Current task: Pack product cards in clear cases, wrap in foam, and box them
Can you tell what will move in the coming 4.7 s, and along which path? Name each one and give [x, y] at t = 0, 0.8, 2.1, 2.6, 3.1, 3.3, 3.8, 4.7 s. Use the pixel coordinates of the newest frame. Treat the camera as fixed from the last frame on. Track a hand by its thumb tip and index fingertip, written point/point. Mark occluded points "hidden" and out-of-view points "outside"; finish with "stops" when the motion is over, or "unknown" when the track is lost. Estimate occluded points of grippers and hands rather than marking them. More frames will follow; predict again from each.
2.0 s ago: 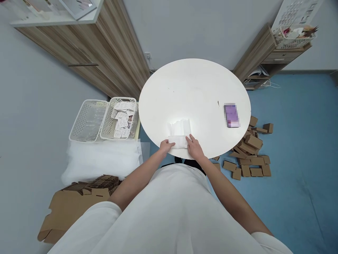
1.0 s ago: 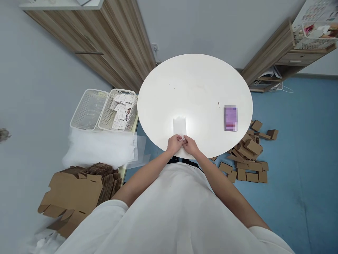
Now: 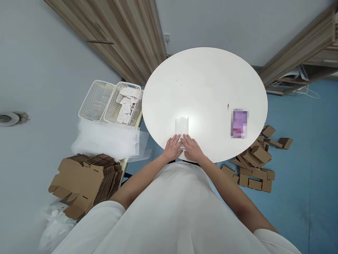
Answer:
white foam-wrapped packet: [182, 131] [183, 130] [160, 113] [153, 103] stops
brown cardboard mailer box: [77, 183] [77, 183] [77, 183] [77, 183] [77, 183] [77, 183] [77, 183] [91, 176]
left hand: [182, 151]/[185, 142] [181, 132]/[179, 126] [154, 117]/[154, 113] [150, 111]/[147, 103] [147, 116]/[143, 108] [147, 120]/[145, 112] [148, 142]/[149, 136] [76, 202]/[70, 196]
right hand: [187, 150]/[181, 139] [186, 130]/[187, 129] [160, 122]/[163, 113] [151, 115]/[157, 103] [161, 123]/[167, 109] [167, 125]/[172, 112] [161, 143]/[159, 136] [97, 175]/[94, 170]

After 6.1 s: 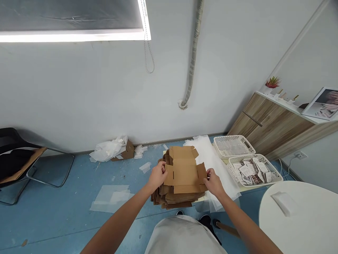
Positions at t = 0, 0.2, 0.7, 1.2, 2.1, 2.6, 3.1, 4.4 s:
brown cardboard mailer box: [184, 173] [185, 172] [196, 170] [235, 201] outside outside outside outside
left hand: [165, 170]/[166, 165] [167, 166]/[169, 160] [185, 156]/[191, 148] [233, 179]/[244, 171] outside outside outside outside
right hand: [207, 180]/[206, 175] [206, 177]/[206, 164] [221, 178]/[220, 154] unknown

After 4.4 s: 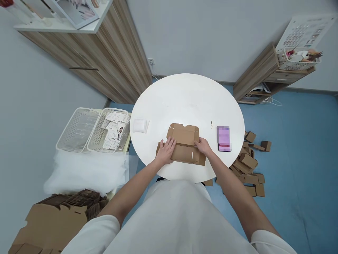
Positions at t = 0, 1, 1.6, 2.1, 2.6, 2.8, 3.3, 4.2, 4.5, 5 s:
brown cardboard mailer box: [184, 145] [175, 147] [175, 149] [174, 149] [174, 149] [173, 151] [174, 149] [177, 148] [183, 140] [184, 136]
left hand: [172, 161]/[176, 141] [158, 157]/[160, 152] [161, 156]/[160, 153] [158, 158]/[159, 154] [163, 167]/[160, 145] [161, 169]/[165, 144] [163, 169]/[166, 144] [168, 170]/[168, 145] [174, 161]/[171, 139] [175, 163]/[167, 146]
right hand: [195, 142]/[195, 141] [178, 166]/[181, 147] [172, 169]/[180, 147] [171, 169]/[180, 146] [171, 171]/[178, 148] [172, 171]/[176, 149] [191, 163]/[198, 158] [189, 161]/[189, 158] [191, 155]/[193, 150] [189, 156]/[199, 147]

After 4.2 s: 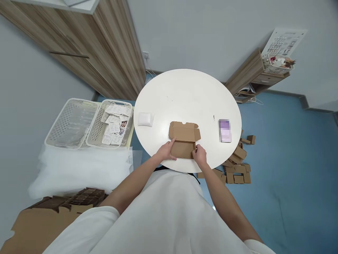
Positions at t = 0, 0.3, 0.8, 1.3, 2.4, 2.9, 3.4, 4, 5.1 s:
white foam-wrapped packet: [145, 119] [145, 119] [145, 119] [145, 119] [189, 130] [186, 139] [184, 140] [182, 149] [182, 149]
brown cardboard mailer box: [184, 140] [189, 133] [190, 128] [190, 128] [190, 128] [190, 128] [190, 128] [189, 129] [189, 139]
left hand: [177, 161]/[175, 138] [182, 153]/[178, 131] [184, 154]/[173, 138] unknown
right hand: [195, 151]/[194, 150] [197, 146]/[198, 142] [196, 147]/[204, 138] [156, 130]/[159, 124] [192, 133]/[194, 131] [194, 143]/[192, 141] [193, 144]/[191, 142] [205, 125]/[205, 124] [204, 139]/[202, 136]

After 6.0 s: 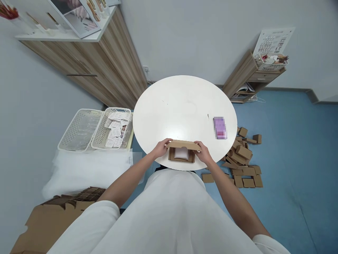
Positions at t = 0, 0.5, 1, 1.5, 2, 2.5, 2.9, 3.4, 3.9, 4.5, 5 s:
brown cardboard mailer box: [182, 150] [183, 151] [181, 152] [181, 152] [181, 152] [181, 150] [182, 148] [183, 148] [182, 149] [183, 143] [183, 144]
right hand: [195, 151]/[194, 143] [198, 153]/[194, 145] [196, 155]/[194, 146] [196, 155]/[194, 146] [197, 155]/[194, 146] [194, 152]/[191, 143] [196, 155]/[192, 142] [192, 162]/[193, 145] [191, 161]/[193, 145] [194, 142]/[194, 139] [196, 141]/[195, 148]

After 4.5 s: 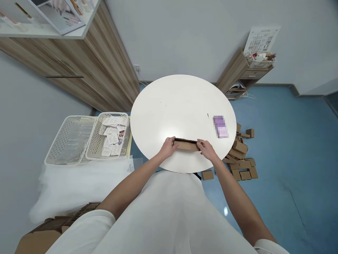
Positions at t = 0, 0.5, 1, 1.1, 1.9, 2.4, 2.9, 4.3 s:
left hand: [178, 144]/[176, 138] [177, 146]/[177, 136] [177, 146]/[176, 145] [177, 146]/[177, 143] [175, 143]/[176, 144] [174, 143]/[176, 141] [175, 148]/[176, 148] [174, 149]/[174, 145]
right hand: [198, 143]/[197, 140] [201, 143]/[201, 150] [201, 145]/[197, 146] [201, 145]/[197, 145] [200, 147]/[197, 143] [198, 152]/[198, 144] [197, 152]/[198, 146] [192, 155]/[192, 147]

